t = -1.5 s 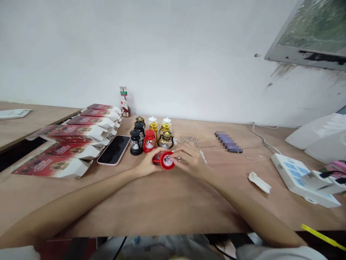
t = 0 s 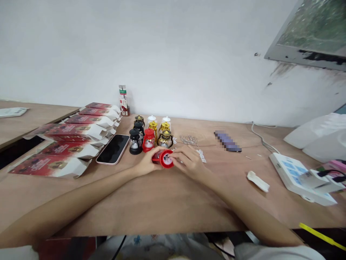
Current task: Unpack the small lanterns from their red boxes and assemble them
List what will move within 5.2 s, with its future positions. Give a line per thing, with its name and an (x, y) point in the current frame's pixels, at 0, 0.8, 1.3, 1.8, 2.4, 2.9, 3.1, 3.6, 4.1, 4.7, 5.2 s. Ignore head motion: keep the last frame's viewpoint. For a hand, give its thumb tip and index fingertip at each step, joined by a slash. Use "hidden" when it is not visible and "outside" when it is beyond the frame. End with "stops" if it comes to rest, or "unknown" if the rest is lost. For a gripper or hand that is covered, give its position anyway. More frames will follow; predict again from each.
small white battery cover: hidden hidden hidden hidden hidden (180, 147) (174, 152) (174, 151) (170, 155) (169, 158) (168, 158)
right hand: (173, 157)/(170, 158) (174, 160)/(171, 158) (172, 162)/(170, 160) (195, 143)/(192, 144) (192, 151)/(193, 153) (181, 148)/(182, 148) (176, 153)/(174, 153) (174, 155)/(175, 156) (174, 158)/(171, 158) (175, 161)/(167, 158) (175, 165)/(168, 161)

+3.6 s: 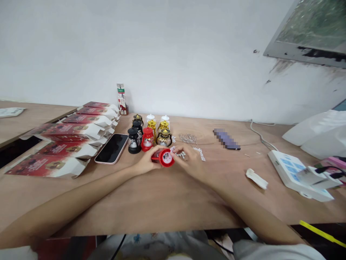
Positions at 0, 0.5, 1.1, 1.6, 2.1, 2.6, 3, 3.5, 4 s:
small white battery cover: (173, 149) (169, 153) (168, 157) (167, 157) (167, 157) (167, 157) (167, 157) hidden hidden
right hand: (173, 154)/(173, 154) (172, 157)/(170, 157) (174, 160)/(166, 157) (173, 164)/(167, 160) (174, 162)/(166, 161) (172, 162)/(169, 165) (172, 163)/(168, 163) (168, 167)/(167, 160) (166, 167)/(166, 161)

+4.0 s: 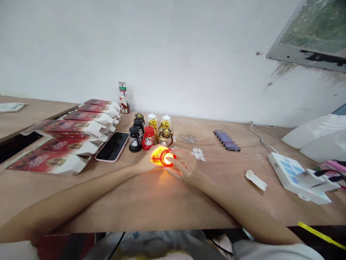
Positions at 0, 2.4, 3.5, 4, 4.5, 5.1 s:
left hand: (168, 166)/(168, 151) (167, 170)/(167, 153) (166, 168)/(167, 152) (166, 167)/(169, 150) (161, 164)/(166, 148) (165, 167)/(165, 155)
right hand: (167, 166)/(167, 160) (194, 160)/(192, 162) (180, 137)/(177, 139) (179, 155)/(175, 158) (178, 154)/(176, 157) (181, 152)/(178, 155)

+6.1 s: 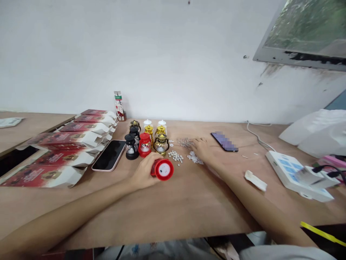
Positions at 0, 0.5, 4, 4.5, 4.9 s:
red mini lantern: (163, 169) (161, 167) (150, 165) (150, 165) (148, 162)
left hand: (165, 176)/(164, 160) (165, 175)/(163, 160) (155, 164)/(144, 155) (154, 164)/(144, 155) (152, 162)/(143, 152)
right hand: (191, 145)/(189, 144) (190, 137)/(189, 139) unknown

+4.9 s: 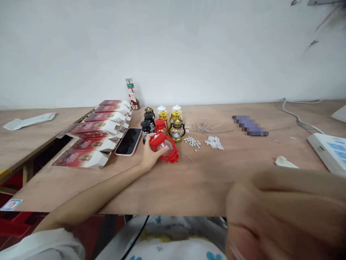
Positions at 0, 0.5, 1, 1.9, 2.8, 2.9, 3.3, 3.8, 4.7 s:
red mini lantern: (164, 147) (162, 148) (161, 150) (165, 152) (167, 154) (167, 154) (167, 156) (168, 156) (168, 152)
thin wire lantern handle: (186, 160) (186, 160) (186, 159) (185, 153) (187, 155) (187, 155) (190, 157) (189, 157) (186, 147)
left hand: (168, 148)/(158, 138) (162, 149)/(152, 142) (163, 147)/(154, 147) (165, 149)/(159, 148) (167, 154)/(158, 150) (167, 155)/(158, 150) (164, 156)/(156, 152) (168, 159)/(159, 150) (169, 160)/(160, 151)

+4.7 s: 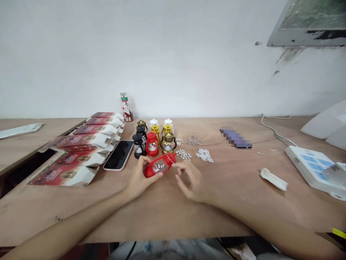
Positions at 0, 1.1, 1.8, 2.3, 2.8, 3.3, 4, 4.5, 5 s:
red mini lantern: (159, 166) (164, 172) stops
red and white cardboard box: (82, 142) hidden (144, 93) (157, 101) (157, 100) (154, 112) (158, 109) (159, 108) (161, 108)
right hand: (179, 175)/(172, 169) (174, 203)/(174, 209) (165, 97)/(160, 105) (172, 111)/(165, 92) (180, 94)/(172, 87) (167, 110)/(170, 104) (167, 109)/(173, 95) (170, 106)/(173, 95) (167, 107)/(172, 94)

